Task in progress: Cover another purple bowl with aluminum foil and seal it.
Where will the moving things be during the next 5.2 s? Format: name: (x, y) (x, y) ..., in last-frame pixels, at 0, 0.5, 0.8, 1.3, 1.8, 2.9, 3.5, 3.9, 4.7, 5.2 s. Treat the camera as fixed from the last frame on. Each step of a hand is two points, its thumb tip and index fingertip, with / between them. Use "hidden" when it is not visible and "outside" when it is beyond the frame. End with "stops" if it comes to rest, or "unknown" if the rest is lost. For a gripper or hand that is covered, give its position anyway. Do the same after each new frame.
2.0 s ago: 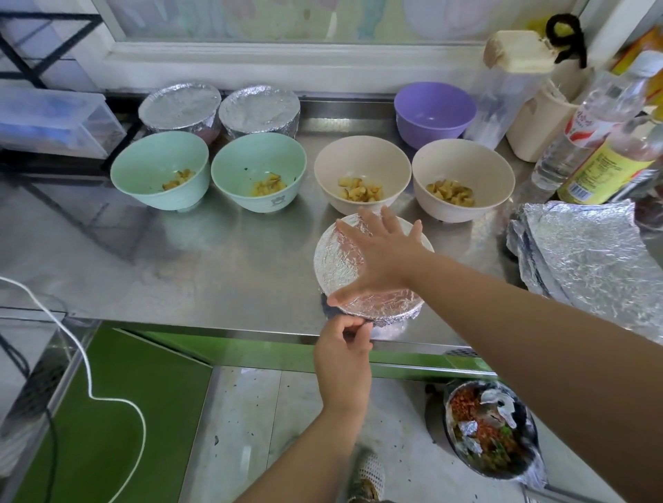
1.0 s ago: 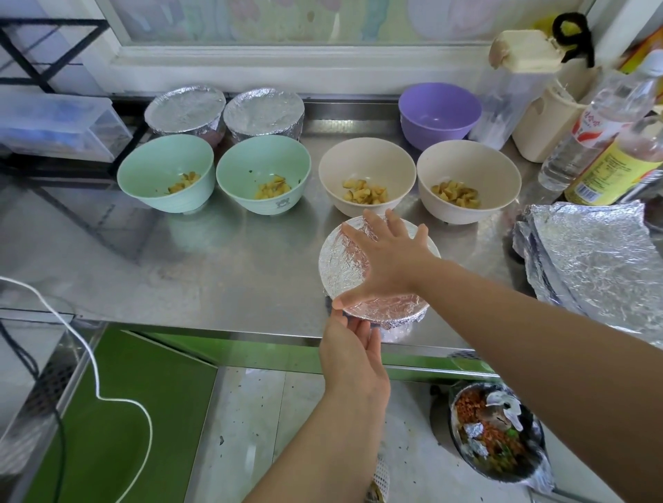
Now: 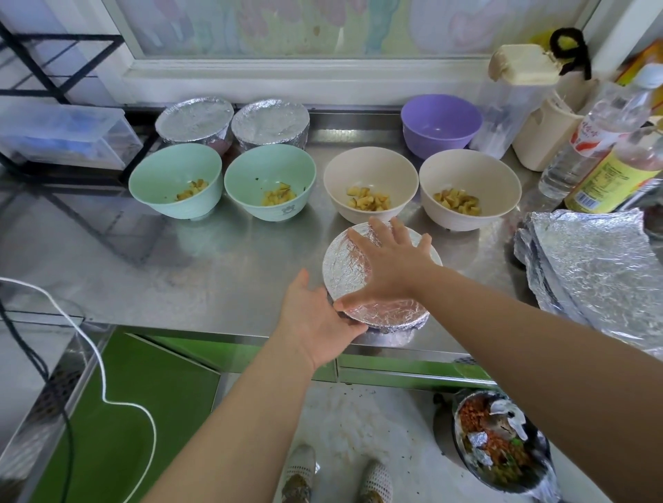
foil-covered purple bowl: (380, 277) (377, 274) (380, 274) (375, 270) (377, 265) (384, 262) (391, 258) (390, 256) (395, 261) (401, 261)
left hand: (310, 274)/(354, 281) (309, 269)/(304, 267) (369, 334)/(356, 322) (364, 335)/(354, 325) (343, 312)/(337, 313) (352, 315)/(355, 311) (351, 302)/(352, 288) (354, 301)/(350, 296) (349, 294)/(338, 272) (346, 289)/(362, 268)
right hand: (336, 309)/(350, 231) (344, 284)/(368, 214) (417, 333)/(412, 303) (402, 319)/(403, 302) (408, 305)/(402, 299) (374, 305)/(382, 312) (362, 299)/(367, 305) (365, 297)/(368, 306) (391, 327)/(387, 294) (392, 309)/(391, 307)

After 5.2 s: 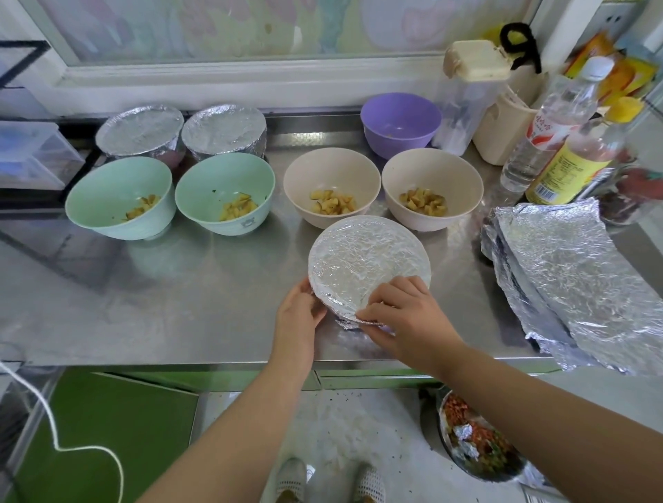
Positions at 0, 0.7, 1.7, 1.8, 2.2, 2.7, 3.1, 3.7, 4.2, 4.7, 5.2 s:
left hand: (315, 303)/(329, 279) (323, 269)/(331, 252) (345, 335)/(339, 317) (347, 328)/(338, 317) (335, 324)/(340, 322) (343, 318)/(350, 315) (341, 295)/(345, 303) (341, 299)/(350, 305) (343, 286)/(357, 290) (334, 264)/(351, 251) (331, 250)/(358, 238)
right hand: (363, 321)/(362, 319) (366, 335)/(356, 246) (355, 327)/(354, 247) (357, 327)/(353, 248) (357, 326)/(355, 250) (355, 329)/(356, 252) (354, 330)/(355, 253) (354, 314)/(345, 286) (346, 317)/(346, 282) (372, 251)/(392, 214) (367, 255)/(385, 221)

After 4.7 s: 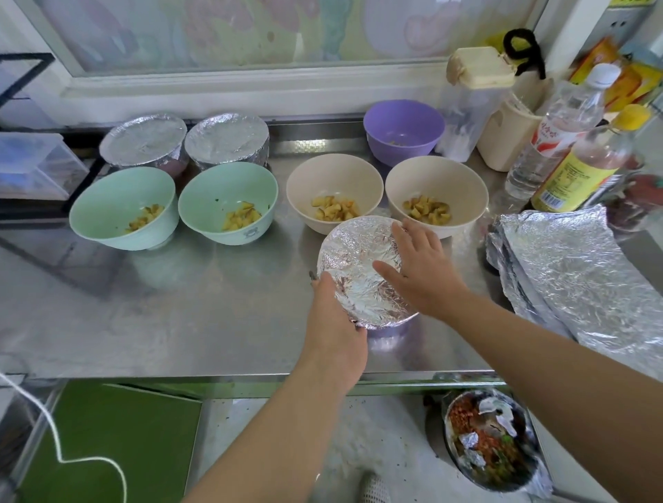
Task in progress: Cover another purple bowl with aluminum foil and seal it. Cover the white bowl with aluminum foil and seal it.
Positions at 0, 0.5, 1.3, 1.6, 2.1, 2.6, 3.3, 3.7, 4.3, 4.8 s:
foil-covered purple bowl: (373, 272) (374, 272) (376, 270) (375, 268) (363, 289) (357, 294) (357, 299) (357, 285) (314, 81) (313, 125)
left hand: (339, 276)/(355, 262) (335, 262)/(362, 249) (334, 285)/(342, 264) (334, 287)/(338, 266) (306, 276)/(321, 272) (320, 252)/(330, 240) (275, 277)/(272, 264) (308, 299)/(317, 288) (281, 85)/(280, 106) (297, 127)/(283, 147)
right hand: (377, 261)/(396, 223) (371, 265)/(389, 230) (365, 326)/(347, 302) (360, 336)/(349, 300) (390, 262)/(401, 240) (396, 259)/(406, 246) (401, 255)/(394, 251) (390, 236)/(377, 239) (345, 44)/(336, 60) (337, 93)/(340, 114)

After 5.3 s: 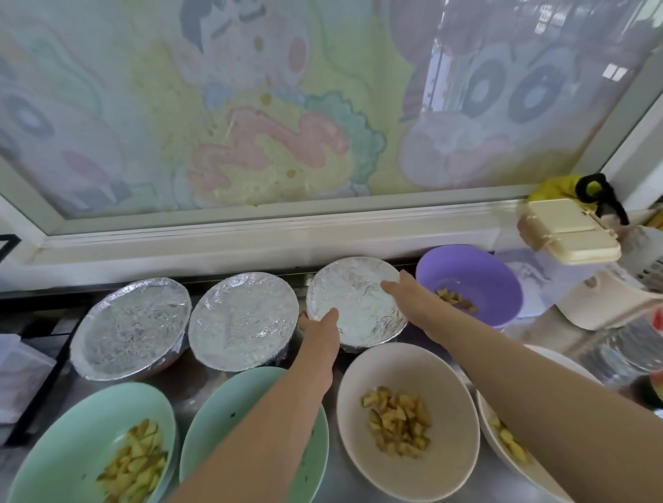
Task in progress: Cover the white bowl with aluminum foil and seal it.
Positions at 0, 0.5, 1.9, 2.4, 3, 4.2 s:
purple bowl with diced food: (469, 285) (464, 288) outside outside outside outside
left hand: (335, 314)/(310, 316) (344, 335)/(332, 317) outside outside outside outside
right hand: (380, 281)/(390, 278) (490, 303)/(492, 296) outside outside outside outside

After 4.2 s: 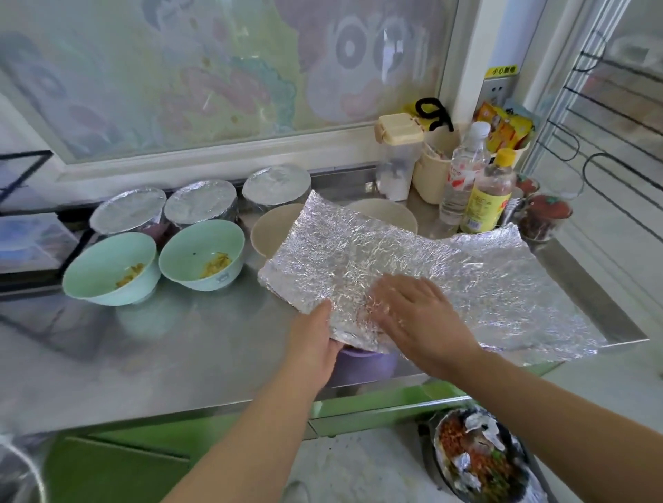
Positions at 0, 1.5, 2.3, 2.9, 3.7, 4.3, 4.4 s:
aluminum foil sheet: (357, 272) (341, 323) (324, 324) (322, 338) (326, 332) (319, 330) (321, 330)
left hand: (333, 308)/(339, 300) (338, 319)/(336, 290) (323, 317)/(316, 290) (314, 317)/(301, 291) (336, 324)/(324, 292) (323, 313)/(319, 283) (322, 312)/(317, 284)
right hand: (376, 313)/(370, 288) (359, 331)/(372, 289) (342, 321)/(349, 285) (358, 287)/(354, 302) (365, 273)/(388, 280) (323, 307)/(330, 277) (323, 304)/(331, 275)

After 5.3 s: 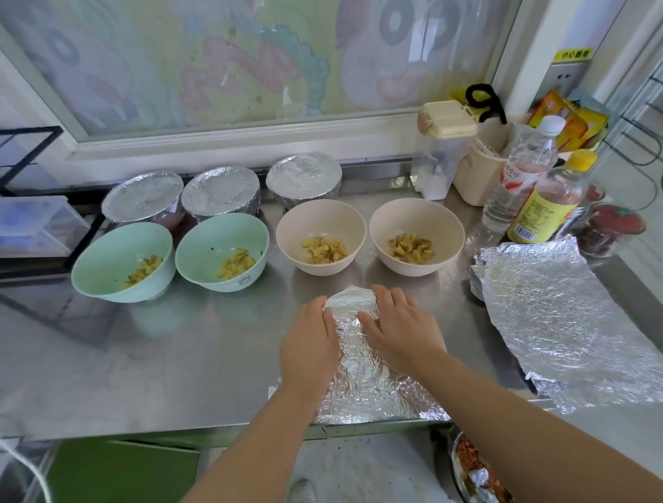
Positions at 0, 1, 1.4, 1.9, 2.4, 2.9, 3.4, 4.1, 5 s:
aluminum foil sheet: (359, 354) (367, 360) (380, 354) (392, 349) (400, 353) (395, 355) (395, 356) (392, 353) (390, 351)
left hand: (326, 308)/(327, 297) (314, 315)/(331, 321) (319, 317)/(335, 330) (335, 314)/(349, 329) (378, 312)/(375, 287) (415, 373)/(403, 314) (408, 407)/(401, 315) (401, 415)/(396, 321) (409, 418)/(380, 313)
right hand: (363, 313)/(375, 291) (358, 295)/(361, 307) (405, 301)/(403, 288) (432, 311)/(433, 336) (422, 312)/(420, 290) (398, 372)/(403, 309) (403, 422)/(401, 318) (399, 398)/(404, 326) (399, 420)/(399, 304)

